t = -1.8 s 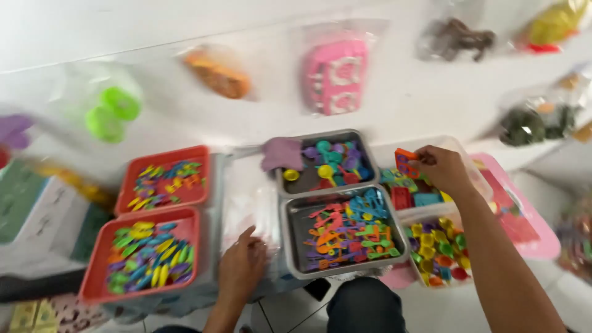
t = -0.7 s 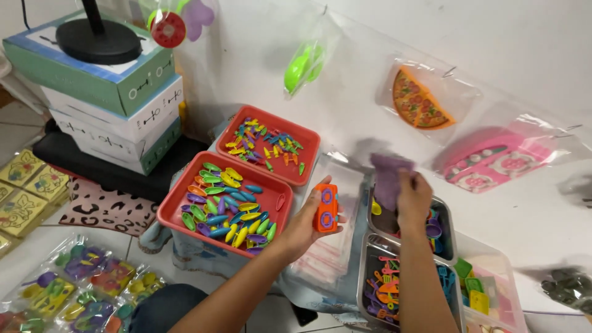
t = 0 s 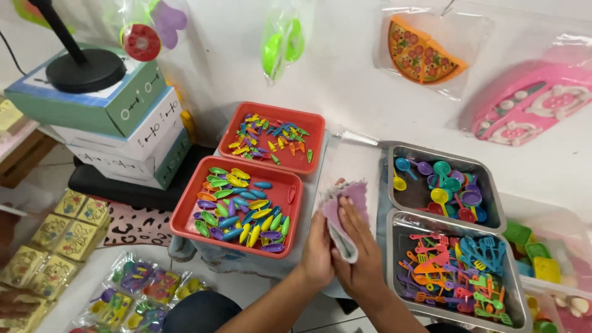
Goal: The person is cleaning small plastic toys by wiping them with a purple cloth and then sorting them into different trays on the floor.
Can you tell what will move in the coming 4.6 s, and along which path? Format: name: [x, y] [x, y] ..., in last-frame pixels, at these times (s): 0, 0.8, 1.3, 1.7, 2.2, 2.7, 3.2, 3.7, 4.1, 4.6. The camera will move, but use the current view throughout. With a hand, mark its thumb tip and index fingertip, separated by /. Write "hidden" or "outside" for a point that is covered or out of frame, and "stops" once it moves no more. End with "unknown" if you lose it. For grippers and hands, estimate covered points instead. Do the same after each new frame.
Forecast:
orange toy stove: [330, 203] [328, 212] [333, 217] [318, 204] [312, 198] [328, 240] [324, 219] [321, 197] [324, 205] [323, 223]
purple cloth: [346, 215] [348, 227] [352, 229] [330, 233] [326, 231] [350, 219] [355, 227] [336, 220] [334, 232] [339, 213]
left hand: [324, 214]/[344, 194] [313, 208]/[340, 178] [318, 204]/[350, 180] [296, 193]/[332, 178] [289, 191]/[322, 167] [320, 201]/[353, 196] [337, 213]/[355, 189] [311, 198]/[330, 179] [297, 203]/[345, 189] [323, 212]/[339, 236]
right hand: [330, 246]/[338, 211] [344, 247]/[339, 233] [353, 242]/[349, 227] [335, 261]/[327, 243] [328, 259]/[322, 240] [343, 248]/[345, 217] [346, 253]/[348, 230] [328, 258]/[327, 235] [332, 266]/[329, 241] [331, 257]/[336, 242]

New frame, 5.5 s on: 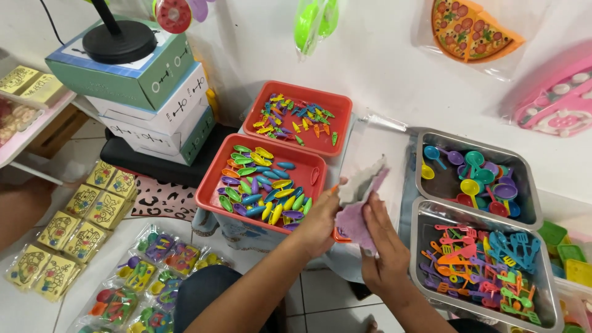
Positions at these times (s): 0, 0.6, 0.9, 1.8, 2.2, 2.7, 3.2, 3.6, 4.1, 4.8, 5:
orange toy stove: [339, 235] [356, 244] [354, 249] [354, 206] [373, 202] [387, 225] [355, 192] [363, 191] [358, 191] [371, 191] [371, 190]
purple cloth: [359, 205] [379, 211] [375, 208] [377, 202] [395, 189] [445, 202] [410, 208] [407, 210] [424, 201] [388, 220] [386, 217]
left hand: [338, 190]/[354, 186] [364, 204]/[375, 206] [363, 200]/[372, 183] [340, 193]/[332, 179] [364, 206]/[346, 169] [386, 236]/[381, 206] [355, 197]/[351, 171] [363, 211]/[356, 181] [342, 188]/[369, 189] [358, 202]/[378, 203] [359, 202]/[379, 194]
right hand: [364, 243]/[365, 207] [381, 240]/[378, 211] [378, 241]/[372, 211] [370, 233]/[397, 206] [386, 222]/[412, 228] [485, 185]/[469, 197] [424, 194]/[427, 198] [418, 199]/[421, 195] [445, 196]/[438, 187] [395, 232]/[392, 204] [393, 233]/[390, 202]

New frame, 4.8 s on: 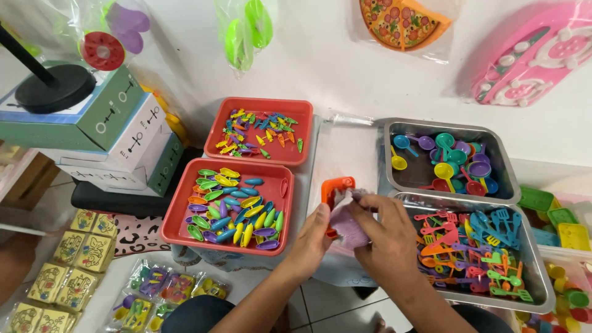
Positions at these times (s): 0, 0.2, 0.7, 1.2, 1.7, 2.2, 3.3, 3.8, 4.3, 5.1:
orange toy stove: [333, 192] [331, 192] [336, 189] [338, 212] [335, 209] [344, 220] [334, 207] [342, 221] [341, 191] [328, 192]
purple cloth: [350, 220] [347, 218] [342, 228] [363, 214] [353, 200] [360, 207] [399, 200] [356, 211] [340, 223] [337, 222]
left hand: [318, 207]/[344, 203] [319, 207]/[342, 194] [317, 205]/[342, 213] [323, 211]/[347, 207] [331, 213]/[348, 225] [332, 213]/[356, 221] [311, 197]/[348, 201] [331, 214]/[349, 225] [320, 204]/[348, 213] [322, 210]/[331, 178]
right hand: [360, 231]/[349, 204] [358, 233]/[347, 203] [350, 239]/[344, 223] [365, 223]/[363, 192] [355, 226]/[348, 196] [365, 219]/[359, 200] [420, 194]/[415, 191] [362, 226]/[353, 205] [338, 240]/[332, 223] [342, 243]/[330, 218]

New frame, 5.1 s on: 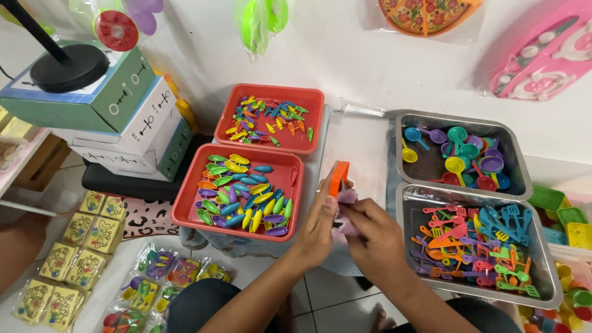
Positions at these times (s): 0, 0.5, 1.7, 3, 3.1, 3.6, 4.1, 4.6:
orange toy stove: [339, 179] [341, 180] [330, 179] [344, 195] [347, 194] [319, 193] [326, 204] [333, 214]
purple cloth: [345, 211] [349, 203] [349, 207] [370, 203] [369, 198] [345, 207] [342, 205] [351, 196]
left hand: [332, 198]/[341, 166] [332, 196]/[345, 188] [312, 180]/[352, 186] [334, 195]/[335, 164] [337, 196]/[334, 163] [309, 198]/[321, 166] [313, 188]/[343, 169] [327, 189]/[345, 199]
right hand: [349, 232]/[339, 207] [344, 221]/[344, 211] [359, 231]/[345, 204] [352, 211]/[358, 184] [355, 208]/[363, 181] [328, 236]/[328, 208] [326, 237]/[325, 204] [355, 207]/[343, 179]

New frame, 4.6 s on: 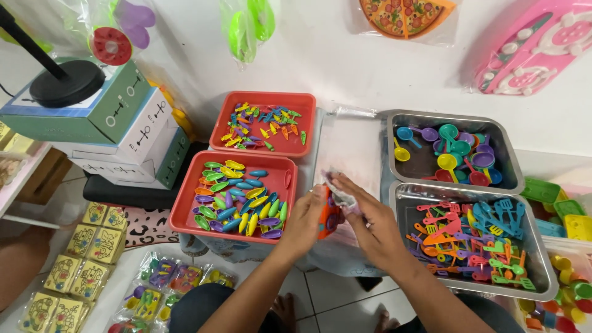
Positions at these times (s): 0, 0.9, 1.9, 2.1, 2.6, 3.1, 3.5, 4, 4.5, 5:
orange toy stove: [327, 215] [291, 187] [344, 165] stops
purple cloth: [342, 196] [306, 223] [436, 175] [428, 187] [373, 216] [351, 220] [306, 191] [255, 180] [307, 178] [349, 186]
left hand: [320, 190]/[339, 200] [260, 174]/[293, 168] [356, 159]/[347, 139] [362, 141]/[359, 122] [375, 215]/[365, 203] [352, 226]/[343, 192] [291, 191]/[295, 185] [244, 165]/[245, 153] [297, 177]/[299, 165] [340, 192]/[345, 188]
right hand: [347, 207]/[334, 180] [306, 257]/[294, 225] [449, 154]/[439, 156] [435, 163]/[433, 156] [389, 205]/[400, 206] [359, 207]/[362, 196] [463, 189]/[469, 176] [535, 278]/[549, 290] [537, 286]/[564, 281] [486, 235]/[497, 199]

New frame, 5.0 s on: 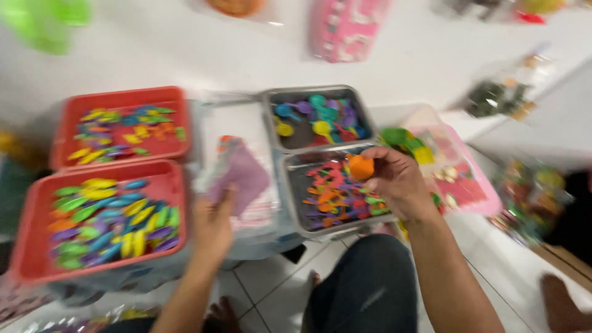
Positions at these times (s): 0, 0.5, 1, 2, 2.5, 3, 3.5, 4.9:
purple cloth: [239, 178] [197, 196] [239, 197] [229, 195] [243, 199] [247, 213] [252, 226] [233, 237]
small orange toy pot: [360, 166] [227, 188] [256, 179] [260, 175] [258, 177] [246, 199] [250, 222] [257, 201]
left hand: [232, 186]/[235, 180] [214, 200]/[217, 189] [246, 213]/[235, 185] [223, 199]/[218, 172] [198, 200]/[222, 195] [241, 221]/[254, 226] [253, 247]/[261, 222] [237, 211]/[235, 234]
right hand: [363, 188]/[365, 156] [225, 208]/[219, 171] [261, 189]/[254, 168] [258, 186]/[255, 160] [252, 194]/[258, 169] [245, 216]/[239, 188] [254, 233]/[239, 215] [262, 217]/[253, 190]

